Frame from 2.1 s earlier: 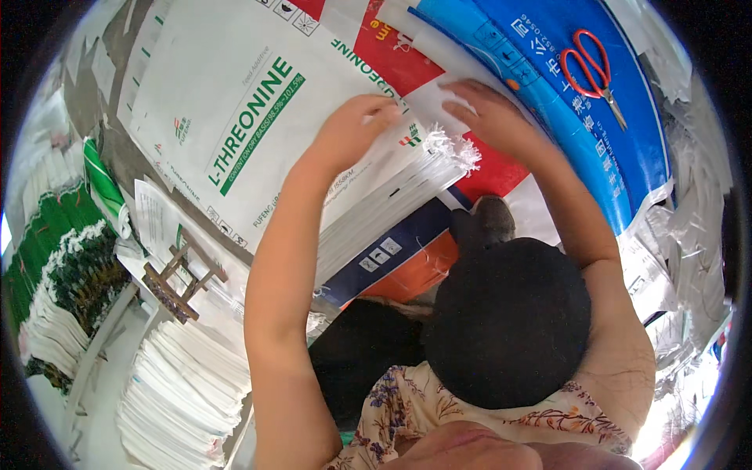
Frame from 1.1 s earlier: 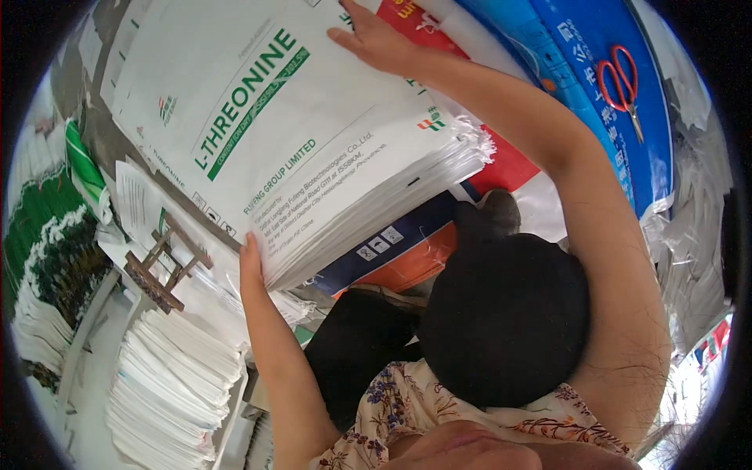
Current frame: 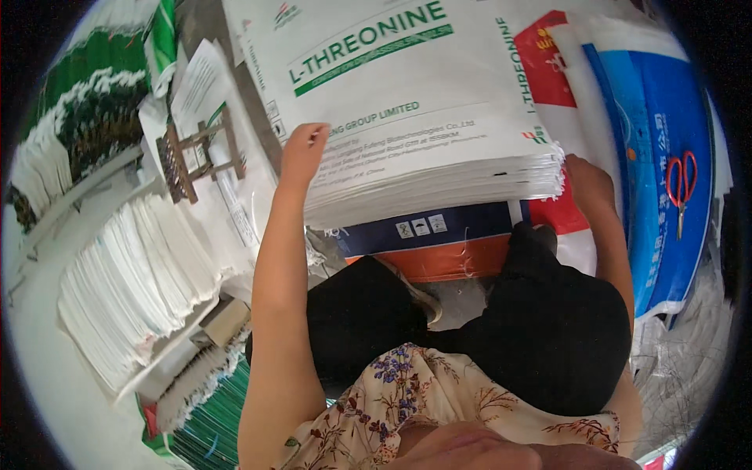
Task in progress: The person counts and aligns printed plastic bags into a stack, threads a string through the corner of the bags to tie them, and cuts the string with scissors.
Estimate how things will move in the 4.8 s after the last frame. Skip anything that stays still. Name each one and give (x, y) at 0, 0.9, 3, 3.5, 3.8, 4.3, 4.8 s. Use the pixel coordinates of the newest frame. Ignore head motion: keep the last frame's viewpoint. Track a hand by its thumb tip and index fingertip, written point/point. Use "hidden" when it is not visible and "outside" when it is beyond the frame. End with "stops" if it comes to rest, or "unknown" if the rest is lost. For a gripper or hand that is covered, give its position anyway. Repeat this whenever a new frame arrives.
left hand: (316, 129)/(315, 127) (338, 150)/(337, 148) (536, 125)/(530, 125) (524, 116)/(520, 116) (521, 112)/(514, 118) (519, 121)/(516, 117) (530, 122)/(522, 115)
right hand: (569, 167)/(568, 162) (577, 160)/(577, 158) (541, 104)/(530, 102) (546, 128)/(540, 114) (535, 125)/(532, 117) (533, 121)/(532, 117) (529, 113)/(528, 115)

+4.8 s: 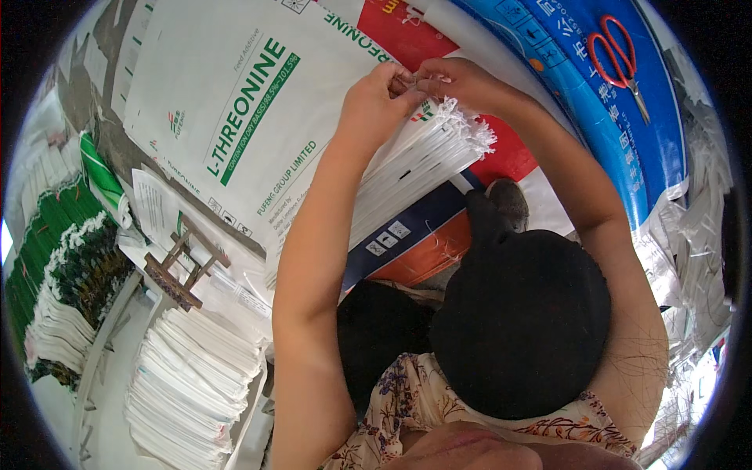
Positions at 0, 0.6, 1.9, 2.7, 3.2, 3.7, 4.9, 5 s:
white plastic string: (416, 82) (433, 91) (423, 55) (407, 42) (407, 49) (393, 26) (391, 66) (393, 45)
left hand: (419, 96)/(409, 93) (410, 102)/(406, 102) (418, 71)/(424, 80) (401, 67)/(408, 80) (389, 72)/(394, 88) (380, 71)/(384, 85) (384, 53)/(387, 59) (397, 71)/(397, 71)
right hand: (417, 85)/(420, 85) (448, 88)/(456, 86) (430, 29)/(431, 37) (394, 26)/(407, 11) (420, 32)/(426, 59) (420, 23)/(431, 46) (395, 81)/(411, 81) (400, 70)/(417, 75)

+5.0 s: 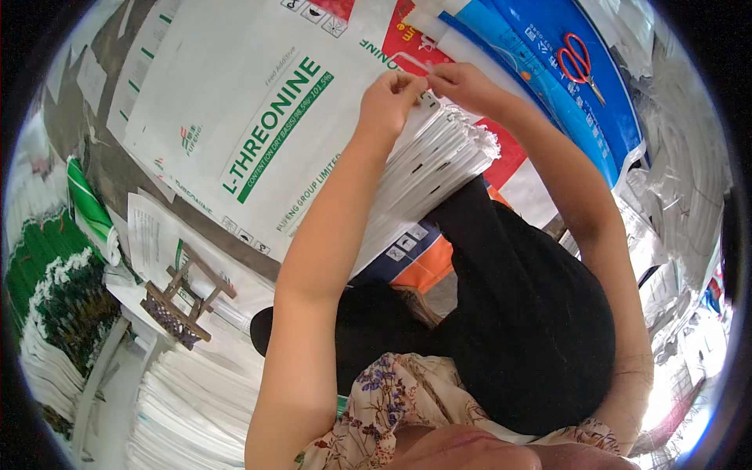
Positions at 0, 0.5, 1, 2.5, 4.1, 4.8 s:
white plastic string: (417, 66) (435, 68) (417, 85) (416, 91) (426, 100) (406, 115)
left hand: (424, 85)/(421, 87) (434, 93)/(434, 95) (435, 90)/(436, 97) (429, 94)/(426, 90) (405, 99)/(398, 103) (383, 87)/(394, 106)
right hand: (424, 86)/(432, 91) (448, 43)/(443, 61) (408, 61)/(413, 55) (433, 96)/(430, 98) (458, 86)/(456, 86) (520, 48)/(517, 45)

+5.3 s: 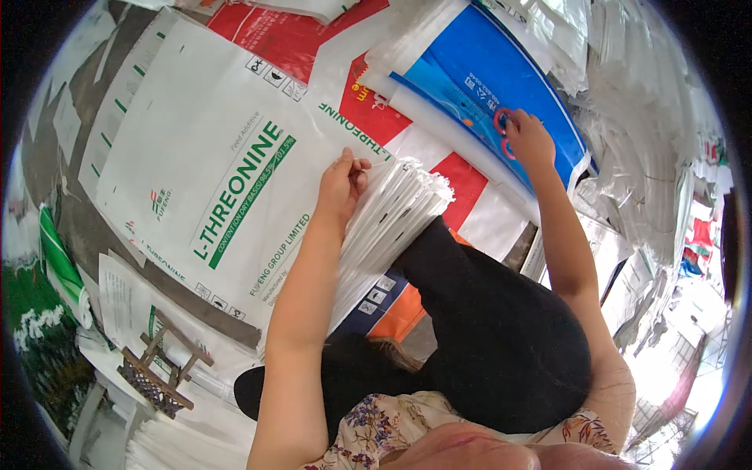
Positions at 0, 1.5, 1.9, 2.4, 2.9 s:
red-handled scissors: (506, 132) (438, 131) (411, 142) (380, 115) (224, 130)
white plastic string: (367, 168) (373, 141) (373, 141) (284, 137) (186, 348)
left hand: (346, 149)/(357, 164) (361, 111)/(368, 126) (369, 108)/(375, 127) (254, 128)/(272, 134) (166, 362)/(175, 367)
right hand: (509, 120)/(516, 116) (446, 146)/(435, 117) (424, 158)/(414, 133) (389, 126)/(384, 108) (287, 157)/(274, 141)

